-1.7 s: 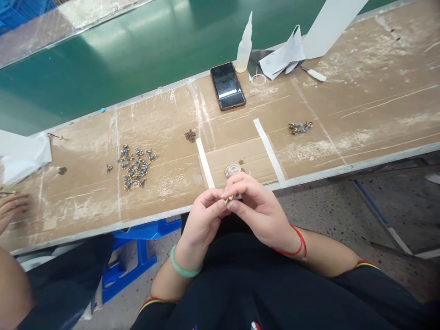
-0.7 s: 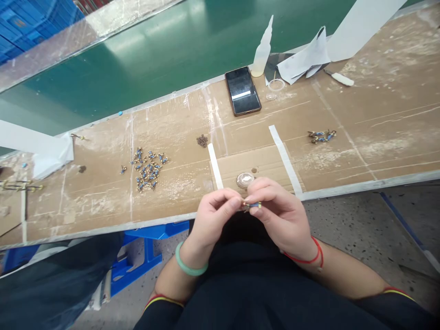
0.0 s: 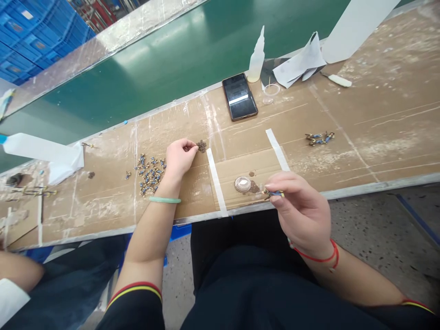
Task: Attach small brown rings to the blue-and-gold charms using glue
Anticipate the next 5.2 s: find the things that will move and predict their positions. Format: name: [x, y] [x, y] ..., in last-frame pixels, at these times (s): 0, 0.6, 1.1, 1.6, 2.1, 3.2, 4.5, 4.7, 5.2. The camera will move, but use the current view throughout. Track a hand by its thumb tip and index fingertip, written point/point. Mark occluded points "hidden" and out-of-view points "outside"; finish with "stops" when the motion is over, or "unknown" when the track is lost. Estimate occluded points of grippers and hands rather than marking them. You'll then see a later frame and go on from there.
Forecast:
blue-and-gold charm: [274, 193] [274, 191] [269, 202] [278, 204] [271, 197] [254, 186] [249, 185] [249, 188] [249, 216]
small brown ring: hidden hidden hidden hidden hidden [209, 217] [216, 216] [217, 213] [236, 220]
left hand: [194, 149]/[197, 150] [205, 157]/[205, 164] [288, 247]/[263, 240] [267, 236]/[277, 245] [284, 249]/[277, 246] [210, 226]/[213, 223] [224, 225]/[220, 217] [224, 218]/[221, 214] [244, 230]/[241, 222]
right hand: [267, 193]/[262, 190] [262, 191]/[261, 185] [267, 202]/[253, 198] [271, 201]/[266, 189] [266, 197]/[268, 193] [247, 185]/[243, 184] [248, 186]/[242, 187] [247, 188]/[242, 188] [245, 217]/[242, 214]

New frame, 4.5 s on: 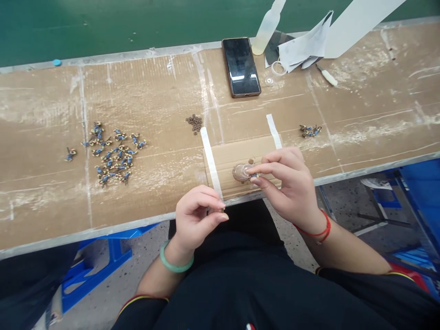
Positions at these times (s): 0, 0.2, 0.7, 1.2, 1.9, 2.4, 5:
blue-and-gold charm: [252, 173] [258, 176] [270, 200] [263, 207] [266, 202] [262, 205] [332, 144]
small brown ring: [223, 211] [223, 207] [267, 218] [274, 227] [295, 219] [294, 220] hidden
left hand: [235, 221]/[227, 212] [235, 213]/[227, 208] [283, 231]/[271, 220] [281, 239]/[276, 230] [271, 240]/[294, 218] [272, 231]/[306, 223] [125, 177]/[121, 183]
right hand: [250, 175]/[244, 176] [254, 177]/[250, 177] [291, 217]/[277, 211] [294, 232]/[296, 228] [310, 226]/[318, 219] [303, 230]/[315, 229] [309, 155]/[297, 148]

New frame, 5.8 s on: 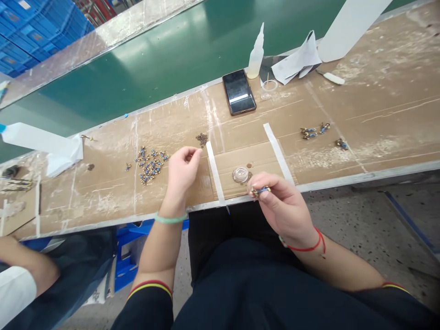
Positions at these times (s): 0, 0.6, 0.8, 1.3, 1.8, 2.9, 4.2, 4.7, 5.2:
blue-and-gold charm: [260, 191] [271, 184] [273, 180] [296, 184] [294, 175] [256, 177] [269, 194] [259, 203] [261, 204]
small brown ring: hidden hidden hidden hidden hidden [230, 208] [240, 194] [241, 200] [245, 197]
left hand: [206, 151]/[205, 161] [201, 148]/[203, 152] [246, 188]/[240, 199] [303, 233]/[287, 234] [300, 235]/[301, 243] [232, 214]/[231, 212] [242, 200]/[240, 199] [244, 202]/[238, 209] [246, 202]/[245, 202]
right hand: [259, 194]/[253, 191] [275, 184]/[269, 180] [276, 182]/[270, 179] [310, 186]/[294, 179] [294, 177]/[275, 171] [244, 175]/[239, 177] [249, 192]/[245, 189] [243, 200]/[237, 194] [248, 201]/[244, 195]

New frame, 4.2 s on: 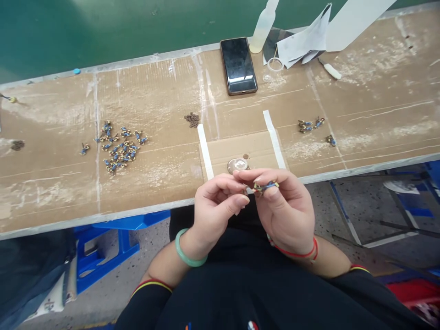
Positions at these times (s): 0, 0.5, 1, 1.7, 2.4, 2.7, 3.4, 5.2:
blue-and-gold charm: [265, 187] [256, 197] [259, 199] [276, 189] [275, 184] [275, 189] [313, 137] [313, 137]
small brown ring: [246, 192] [249, 199] [258, 196] hidden hidden hidden hidden hidden
left hand: [252, 199]/[243, 197] [259, 204]/[241, 209] [260, 203]/[257, 203] [265, 219]/[274, 180] [280, 239]/[280, 179] [280, 240]/[281, 183] [134, 146]/[138, 144] [181, 188]/[178, 187]
right hand: [261, 190]/[257, 186] [255, 200]/[252, 194] [259, 200]/[259, 194] [300, 191]/[288, 185] [297, 190]/[286, 181] [293, 195]/[288, 190] [300, 146]/[299, 134] [172, 192]/[184, 190]

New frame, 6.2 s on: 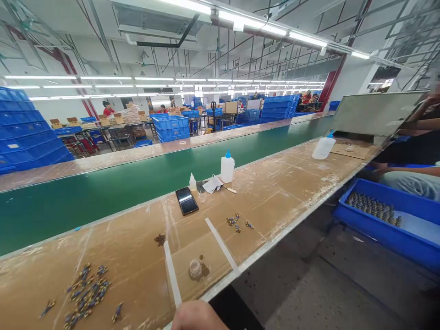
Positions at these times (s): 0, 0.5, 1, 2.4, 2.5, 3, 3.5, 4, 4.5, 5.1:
blue-and-gold charm: hidden hidden [211, 269] [225, 245] [228, 243] [209, 259] [212, 265] [201, 256] [206, 249] [198, 262]
small brown ring: hidden hidden hidden hidden hidden hidden hidden hidden [174, 288] [163, 292]

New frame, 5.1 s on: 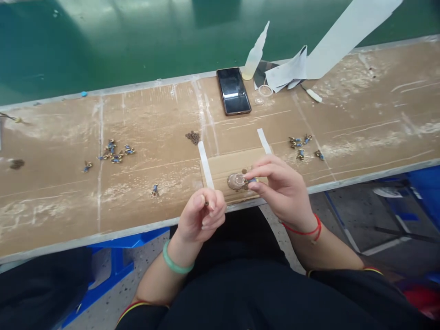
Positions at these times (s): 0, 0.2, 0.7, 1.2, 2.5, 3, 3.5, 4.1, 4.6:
blue-and-gold charm: [250, 181] [247, 181] [244, 182] [248, 184] [238, 212] [243, 213] [258, 223] [282, 196] [298, 210]
small brown ring: [207, 204] [207, 208] hidden hidden [229, 213] [232, 211] [247, 219] hidden hidden
left hand: [208, 196]/[207, 217] [208, 200]/[208, 222] [212, 199]/[213, 220] [215, 198]/[216, 220] [229, 209]/[229, 218] [225, 212]/[242, 219] [237, 234]/[263, 221] [258, 236]/[267, 193] [261, 234]/[304, 218]
right hand: [244, 182]/[240, 182] [245, 180]/[241, 182] [242, 181]/[238, 183] [248, 182]/[245, 185] [237, 214]/[228, 215] [234, 215]/[231, 213] [254, 229]/[249, 222] [289, 197]/[272, 195] [310, 214]/[291, 213]

